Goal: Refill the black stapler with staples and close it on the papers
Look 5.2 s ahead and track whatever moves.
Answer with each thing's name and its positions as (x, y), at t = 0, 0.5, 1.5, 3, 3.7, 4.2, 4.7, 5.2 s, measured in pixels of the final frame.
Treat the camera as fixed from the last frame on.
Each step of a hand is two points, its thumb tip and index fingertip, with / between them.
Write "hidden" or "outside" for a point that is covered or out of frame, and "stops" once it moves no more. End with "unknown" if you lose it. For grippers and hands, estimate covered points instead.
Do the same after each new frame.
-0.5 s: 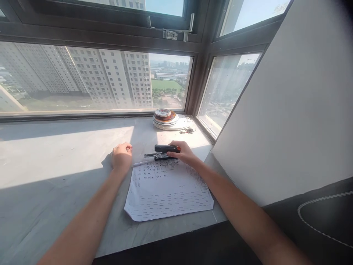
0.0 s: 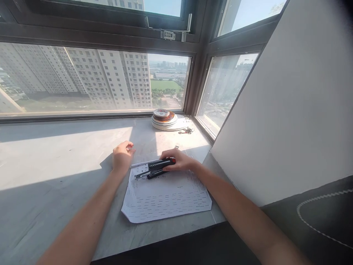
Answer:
black stapler: (159, 167) (159, 171) (162, 171) (168, 158) stops
left hand: (134, 149)/(133, 148) (145, 152)/(147, 152) (156, 154)/(156, 150) (158, 161)/(159, 158) (158, 162)/(158, 158) (158, 158)/(157, 157) (156, 155)/(156, 150) (158, 158)/(158, 156)
right hand: (164, 171)/(161, 165) (165, 178)/(161, 170) (160, 155)/(160, 154) (168, 161)/(166, 158) stops

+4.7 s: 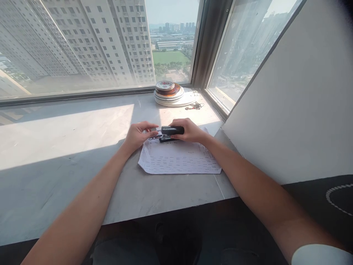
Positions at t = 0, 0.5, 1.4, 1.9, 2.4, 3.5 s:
black stapler: (171, 133) (171, 133) (171, 133) (175, 130) (169, 142) (153, 169)
left hand: (159, 132)/(159, 127) (161, 136)/(161, 133) (162, 140)/(161, 137) (161, 139)/(163, 133) (160, 153)/(164, 139) (112, 109)/(122, 118)
right hand: (171, 137)/(170, 133) (171, 137)/(170, 133) (171, 137)/(171, 134) (174, 135)/(172, 130) (171, 148)/(167, 141) (153, 157)/(148, 161)

